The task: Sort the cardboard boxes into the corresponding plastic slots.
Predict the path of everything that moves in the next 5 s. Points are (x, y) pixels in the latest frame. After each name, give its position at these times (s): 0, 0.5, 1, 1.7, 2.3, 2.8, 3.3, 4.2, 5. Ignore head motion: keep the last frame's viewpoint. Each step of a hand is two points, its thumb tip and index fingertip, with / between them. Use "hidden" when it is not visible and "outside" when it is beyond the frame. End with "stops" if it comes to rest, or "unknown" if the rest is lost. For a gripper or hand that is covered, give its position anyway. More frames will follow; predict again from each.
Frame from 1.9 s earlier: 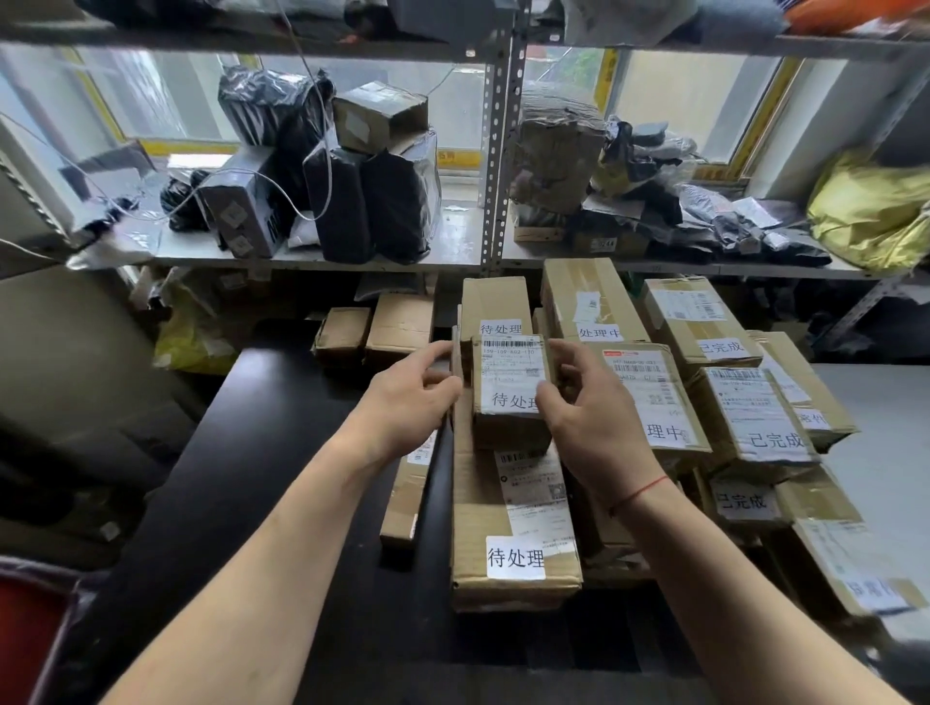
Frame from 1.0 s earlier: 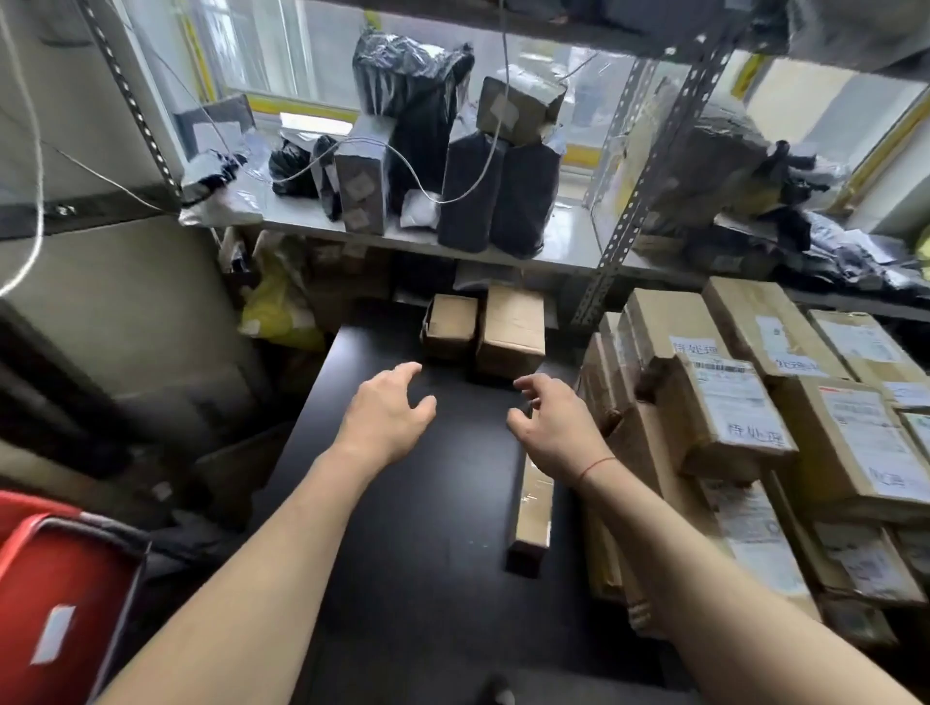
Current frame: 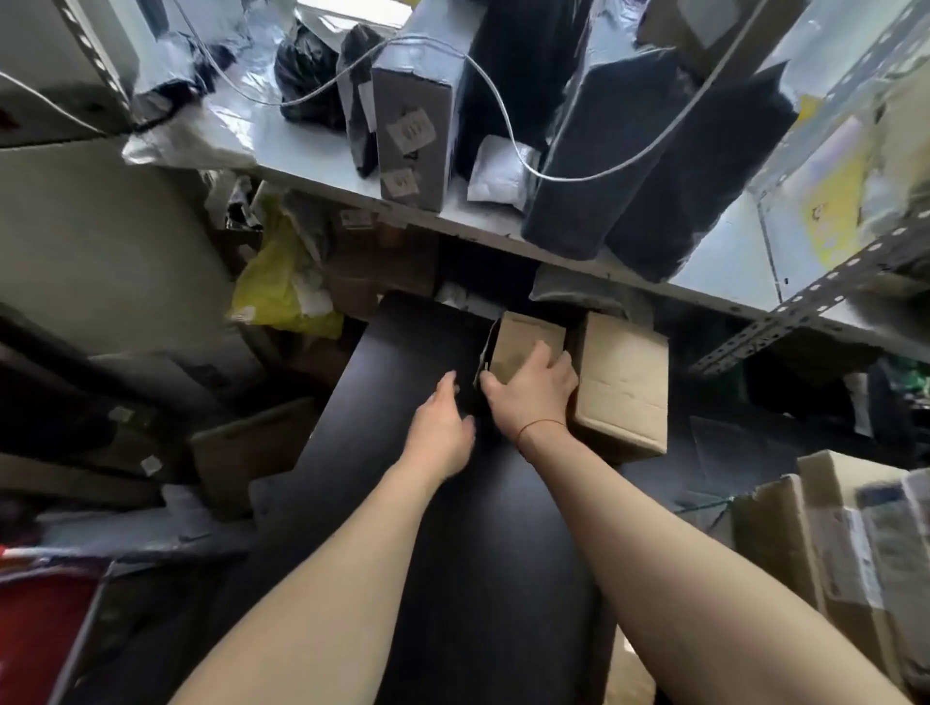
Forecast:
small creased cardboard box: (523, 353) (520, 357) (477, 369) (466, 394) (465, 423) (525, 592) outside hidden outside
left hand: (468, 415)/(449, 368) (466, 429)/(474, 383) (447, 385)/(449, 383) (418, 401)/(425, 385) (411, 443)/(427, 418) (446, 621)/(461, 542) outside unknown
right hand: (486, 370)/(539, 347) (480, 375)/(545, 354) (481, 383)/(507, 363) (498, 411)/(493, 383) (499, 463)/(496, 423) (591, 643)/(588, 581) unknown

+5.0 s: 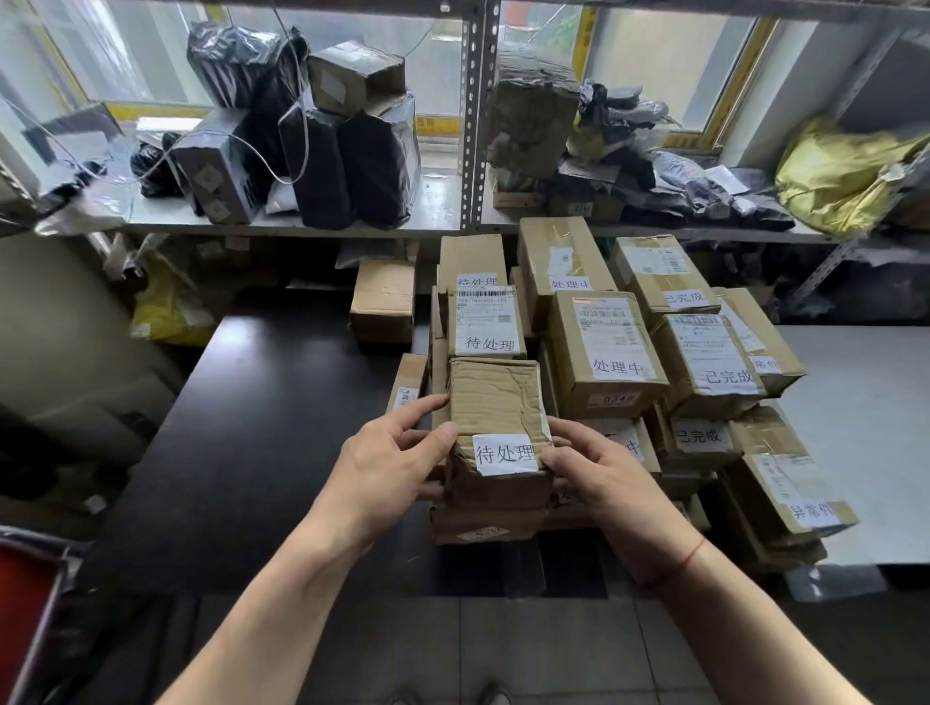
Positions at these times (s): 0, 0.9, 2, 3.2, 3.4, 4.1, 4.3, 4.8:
medium cardboard box with yellow tape: (384, 298) (384, 298) (383, 293) (303, 315) (296, 319) (296, 330) (298, 330) (274, 335)
left hand: (450, 423)/(446, 389) (326, 359)/(317, 331) (306, 302)/(301, 288) (254, 298)/(266, 301) (250, 301)/(259, 297) (235, 310)/(238, 306) (233, 313)/(238, 305) (203, 329)/(210, 316)
right hand: (544, 455)/(524, 423) (367, 351)/(367, 316) (345, 300)/(386, 300) (316, 318)/(322, 315) (305, 297)/(314, 298) (293, 326)/(302, 315) (295, 329)/(298, 314) (279, 342)/(260, 318)

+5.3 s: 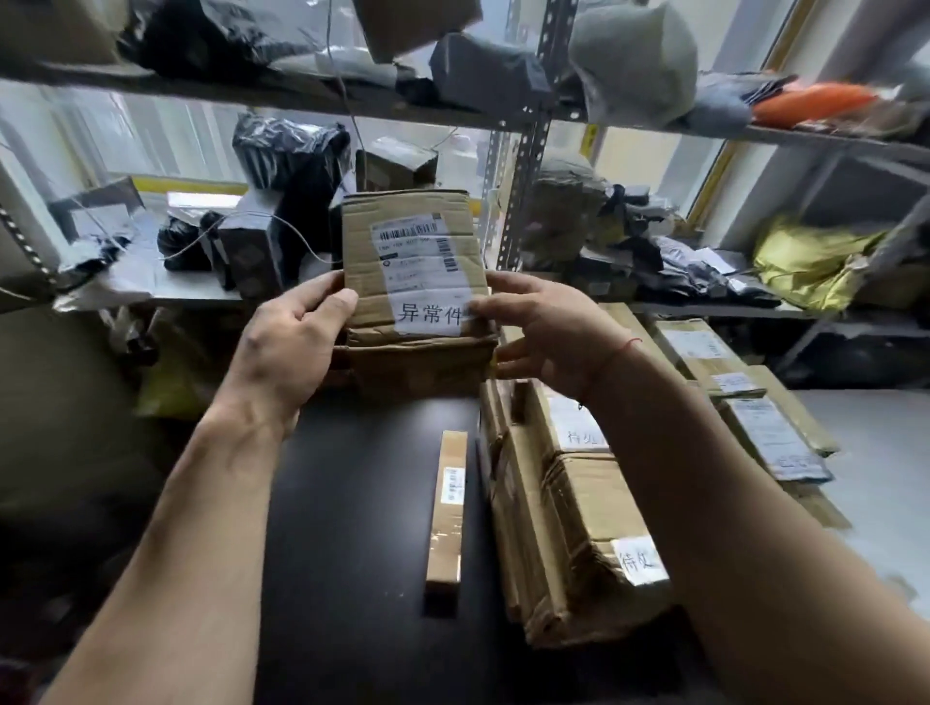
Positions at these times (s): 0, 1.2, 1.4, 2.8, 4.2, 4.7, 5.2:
medium cardboard box with yellow tape: (417, 288) (796, 311) (866, 324) (841, 511) (868, 496) stops
left hand: (349, 291)/(376, 277) (825, 316)/(812, 296) (906, 335)/(898, 310) (870, 520)/(840, 496) (732, 440)/(727, 431) (500, 411)/(496, 401) (400, 444)/(404, 439)
right hand: (473, 309)/(459, 286) outside/(906, 310) outside outside/(920, 509) (796, 440)/(779, 431) (597, 392)/(586, 386) (439, 423)/(443, 430)

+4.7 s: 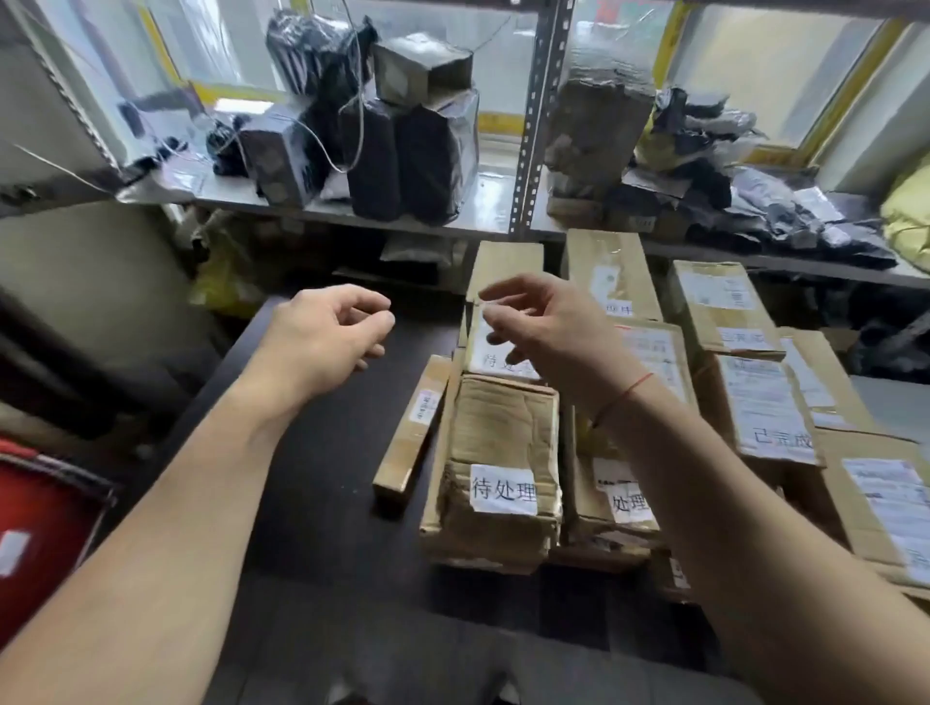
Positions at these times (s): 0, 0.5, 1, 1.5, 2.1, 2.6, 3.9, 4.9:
long narrow cardboard box: (414, 427) (414, 427) (413, 417) (407, 417) (366, 408) (355, 378) (659, 266) (912, 379)
left hand: (387, 315)/(390, 305) (341, 348)/(347, 345) (374, 425)/(382, 411) (375, 430)/(393, 409) (342, 417)/(353, 409) (315, 383)/(323, 375) (582, 260)/(579, 253) (919, 368)/(895, 352)
right hand: (490, 307)/(481, 299) (364, 330)/(374, 339) (394, 430)/(421, 435) (422, 427)/(404, 434) (359, 417)/(369, 409) (345, 391)/(356, 381) (689, 267)/(674, 253) outside

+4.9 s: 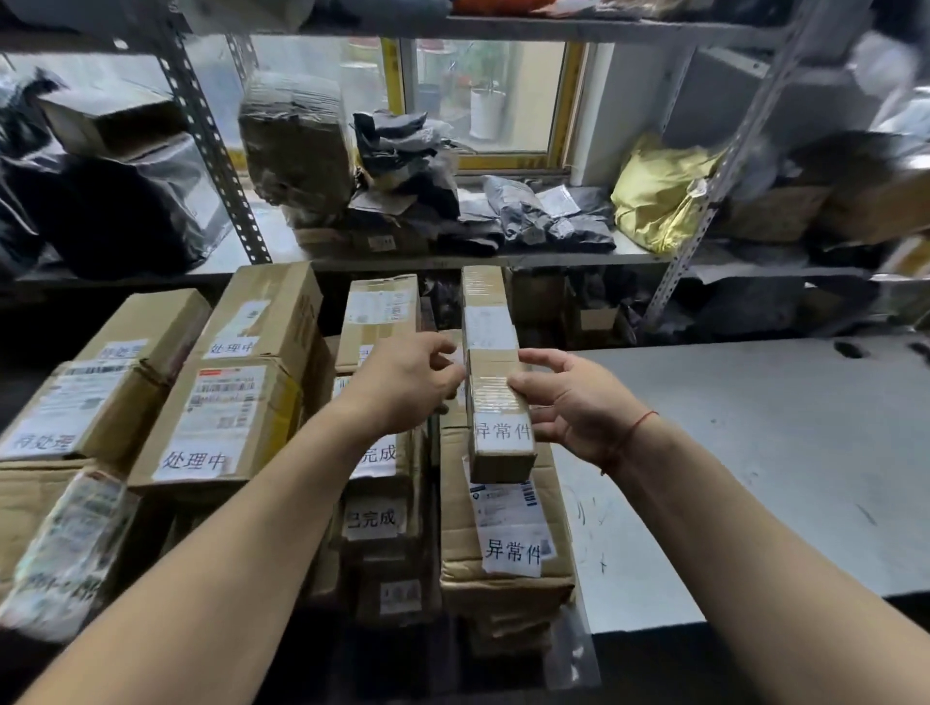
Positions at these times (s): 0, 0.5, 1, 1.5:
long narrow cardboard box: (494, 371) (498, 435) (505, 455) (500, 453)
left hand: (464, 364)/(463, 350) (478, 440)/(489, 406) (493, 474)/(494, 421) (474, 469)/(478, 421)
right hand: (509, 381)/(509, 362) (517, 451)/(512, 407) (517, 480)/(510, 433) (518, 475)/(518, 437)

